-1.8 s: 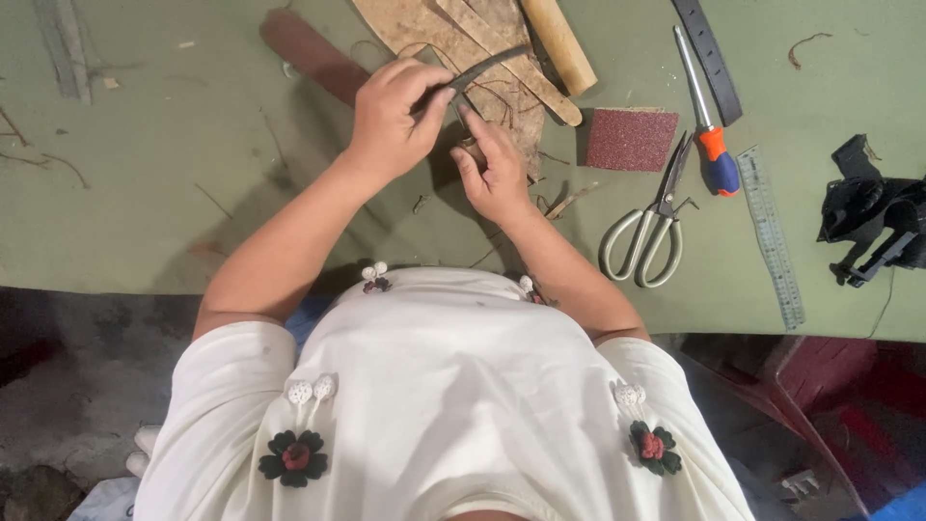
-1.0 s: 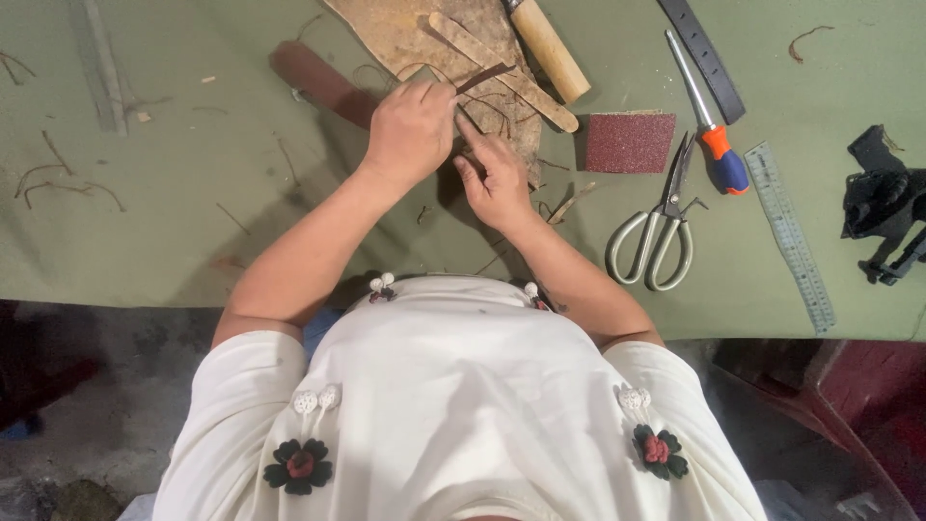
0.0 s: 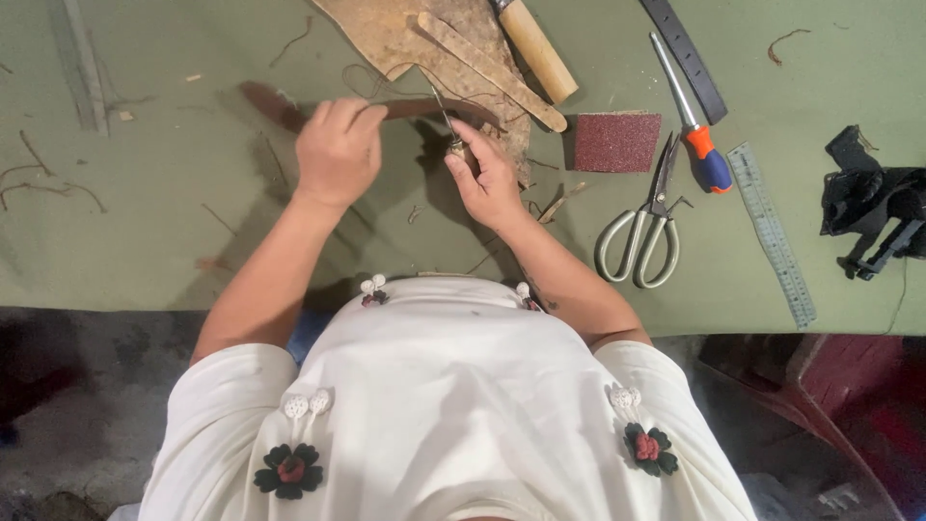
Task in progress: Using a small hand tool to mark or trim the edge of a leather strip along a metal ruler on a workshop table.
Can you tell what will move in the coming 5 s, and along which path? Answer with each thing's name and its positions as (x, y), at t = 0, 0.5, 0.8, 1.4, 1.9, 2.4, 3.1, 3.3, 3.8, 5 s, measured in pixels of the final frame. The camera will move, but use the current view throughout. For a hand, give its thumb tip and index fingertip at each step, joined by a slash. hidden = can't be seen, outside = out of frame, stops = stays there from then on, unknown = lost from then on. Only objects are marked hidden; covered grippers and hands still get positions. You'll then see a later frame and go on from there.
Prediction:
brown leather strip: (373, 111) (379, 131) (393, 154) (390, 148) (393, 151) (390, 145) (390, 145) (398, 135) (393, 146) (380, 141)
wooden-handled stitching awl: (459, 148) (456, 147) (460, 143) (464, 155) (466, 151) (458, 151) (461, 155) (466, 156) (472, 159) (463, 188)
long brown thread: (398, 67) (387, 74) (393, 69) (406, 63) (414, 65) (435, 92) (437, 91) (422, 75) (387, 83) (428, 119)
left hand: (368, 117)/(379, 112) (410, 126)/(417, 117) (436, 103)/(446, 113) (441, 100)/(431, 99) (450, 99)/(438, 100) (447, 94)/(432, 99) (436, 88)/(437, 91) (417, 104)/(412, 88) (440, 116)/(440, 115) (408, 88)/(409, 92)
right hand: (451, 156)/(453, 119) (446, 152)/(446, 138) (453, 146)/(446, 130) (457, 159)/(455, 129) (460, 150)/(457, 126) (451, 152)/(441, 147) (458, 159)/(443, 141) (461, 157)/(448, 133) (457, 158)/(458, 124) (451, 185)/(440, 135)

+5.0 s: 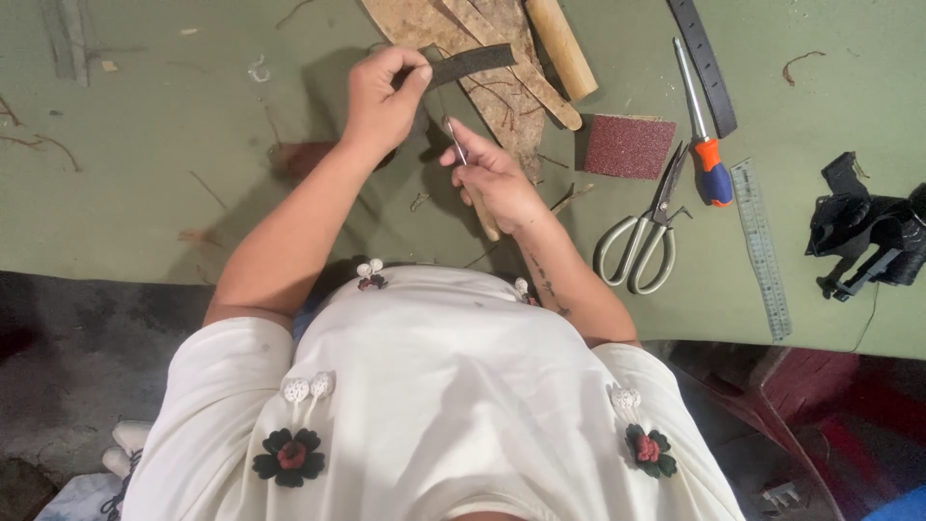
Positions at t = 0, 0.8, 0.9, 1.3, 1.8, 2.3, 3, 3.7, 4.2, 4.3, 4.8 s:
brown leather strip: (391, 123) (407, 140) (406, 140) (410, 140) (329, 75) (458, 6) (455, 94) (504, 125) stops
wooden-handled stitching awl: (470, 179) (485, 130) (483, 133) (536, 161) (648, 214) (617, 155) (519, 143) (585, 137) (461, 154) stops
long brown thread: (441, 104) (486, 85) (487, 88) (493, 100) (503, 86) (537, 87) (483, 74) stops
left hand: (425, 70)/(426, 73) (434, 81)/(431, 88) (434, 82)/(432, 88) (433, 80)/(432, 86) (356, 23)/(369, 15) outside (469, 146)/(476, 137) (419, 83)/(424, 77) (403, 85)/(426, 91) (402, 89)/(430, 93) (406, 91)/(432, 97)
right hand: (459, 175)/(451, 122) (444, 118)/(449, 112) (448, 126)/(449, 125) (496, 155)/(502, 160) (653, 171)/(662, 183) (599, 148)/(622, 125) (513, 116)/(519, 75) (573, 121)/(630, 92) (456, 163)/(456, 117) stops

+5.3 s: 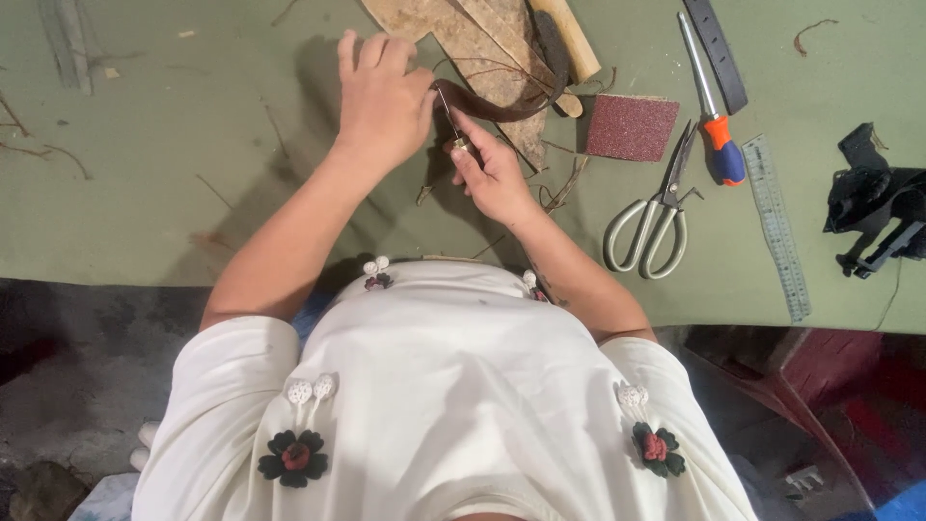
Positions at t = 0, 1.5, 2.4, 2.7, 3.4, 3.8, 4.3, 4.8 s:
brown leather strip: (506, 113) (521, 129) (530, 135) (507, 128) (511, 124) (510, 121) stops
wooden-handled stitching awl: (463, 146) (488, 153) (493, 157) (470, 154) (473, 150) (470, 148) (461, 132) (464, 132)
long brown thread: (489, 65) (426, 94) (345, 107) (320, 109) (269, 114) (282, 111) (287, 112) (291, 107)
left hand: (431, 93)/(422, 89) (321, 87)/(331, 83) (241, 109)/(253, 95) unknown
right hand: (456, 152)/(455, 110) (481, 158)/(482, 120) (489, 166)/(489, 126) (466, 163)/(462, 126) (466, 158)/(464, 121) (462, 153)/(460, 117) (449, 136)/(449, 101) (453, 134)/(457, 97)

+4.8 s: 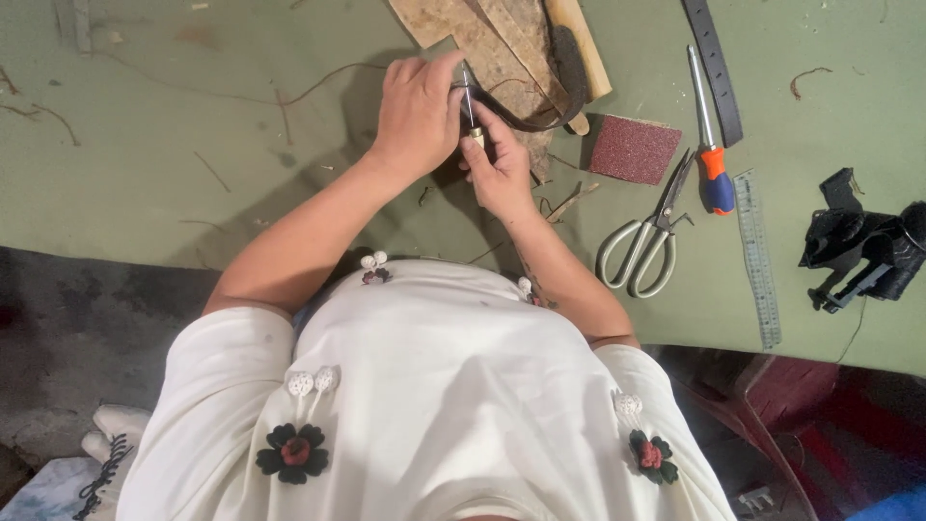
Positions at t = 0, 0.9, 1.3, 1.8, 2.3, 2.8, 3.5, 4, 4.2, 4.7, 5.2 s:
brown leather strip: (521, 124) (521, 124) (521, 118) (525, 115) (520, 109) (520, 101) (514, 99) outside (326, 12) (375, 78) (375, 79)
wooden-handled stitching awl: (476, 137) (476, 140) (478, 141) (484, 151) (475, 149) (487, 140) (624, 166) (677, 162) (589, 157) (523, 143) (526, 138)
long brown thread: (304, 94) (304, 94) (304, 94) (304, 94) (304, 94) (303, 98) (633, 77) (533, 96) (530, 94) (415, 23) (415, 23)
left hand: (452, 92)/(460, 58) (457, 93)/(453, 95) (451, 77)/(447, 90) (450, 78)/(447, 94) (448, 78)/(446, 88) (460, 85)/(456, 95) (440, 82)/(439, 94) outside (388, 68)/(380, 63) (446, 135)/(445, 134) (454, 109)/(459, 111)
right hand: (465, 137)/(472, 102) (466, 141)/(472, 102) (464, 139)/(469, 92) (468, 151)/(472, 98) (468, 151)/(467, 102) (474, 142)/(475, 101) (658, 128)/(658, 104) (706, 138)/(708, 116) (569, 134)/(576, 106) (492, 137)/(502, 103) (493, 130)/(511, 96)

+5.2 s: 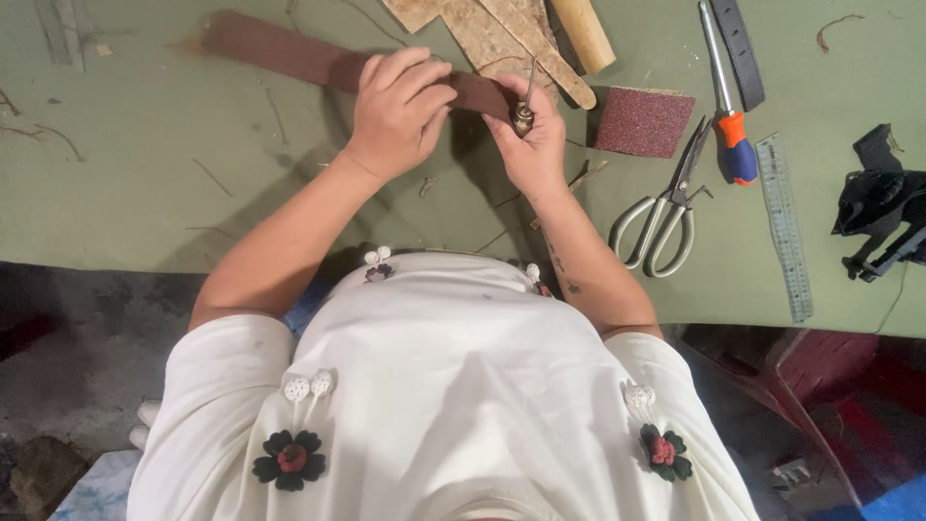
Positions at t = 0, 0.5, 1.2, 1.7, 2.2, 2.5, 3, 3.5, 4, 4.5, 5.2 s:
brown leather strip: (359, 69) (341, 46) (340, 47) (340, 44) (345, 47) (356, 59) (359, 62) (358, 60) (351, 53) (356, 55) (376, 62)
wooden-handled stitching awl: (522, 119) (504, 134) (478, 129) (477, 127) (477, 128) (476, 137) stops
left hand: (442, 95)/(448, 96) (444, 68)/(450, 58) (444, 70)/(450, 62) (443, 72)/(449, 62) (436, 72)/(435, 74) (435, 78)/(431, 92) (438, 83)/(434, 92) (440, 90)/(435, 94) (446, 87)/(451, 71) (454, 74)/(452, 75) (460, 81)/(451, 89)
right hand: (487, 112)/(503, 75) (493, 126)/(500, 81) (466, 132)/(467, 92) (465, 129)/(464, 90) (464, 131)/(464, 92) (463, 144)/(466, 107) (463, 149)/(467, 112) (463, 146)/(466, 109) (461, 139)/(465, 102) (463, 137)/(466, 103) (464, 132)/(462, 118)

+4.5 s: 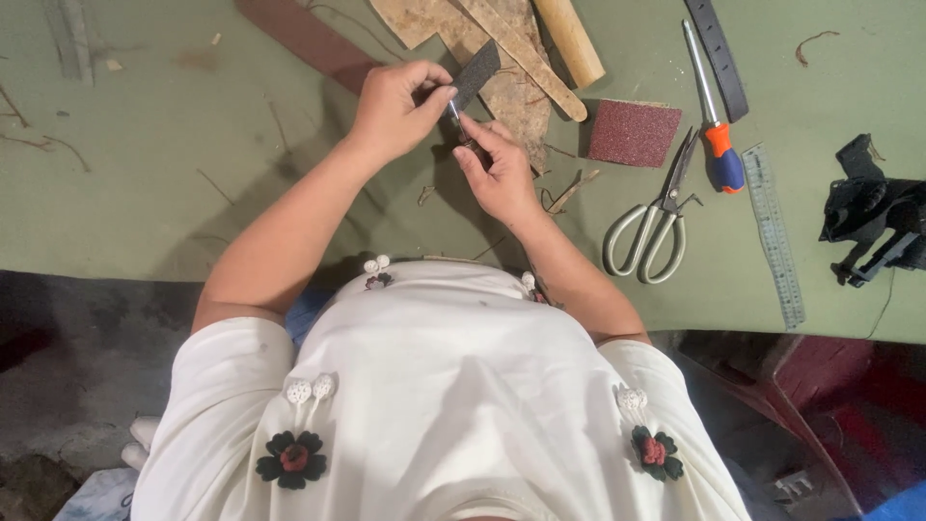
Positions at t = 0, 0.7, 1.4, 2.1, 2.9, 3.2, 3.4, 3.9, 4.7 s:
brown leather strip: (357, 72) (376, 79) (362, 126) (373, 146) (401, 124) (389, 145) stops
long brown thread: (365, 29) (365, 29) (391, 60) (377, 57) (443, 70) (435, 71) (343, 55) stops
left hand: (450, 89)/(449, 90) (456, 96)/(448, 104) (382, 131)/(392, 120) (451, 105)/(446, 114) (456, 39)/(447, 52) (419, 63)/(424, 30) (440, 95)/(458, 53) (454, 125)/(451, 105) (447, 94)/(445, 110)

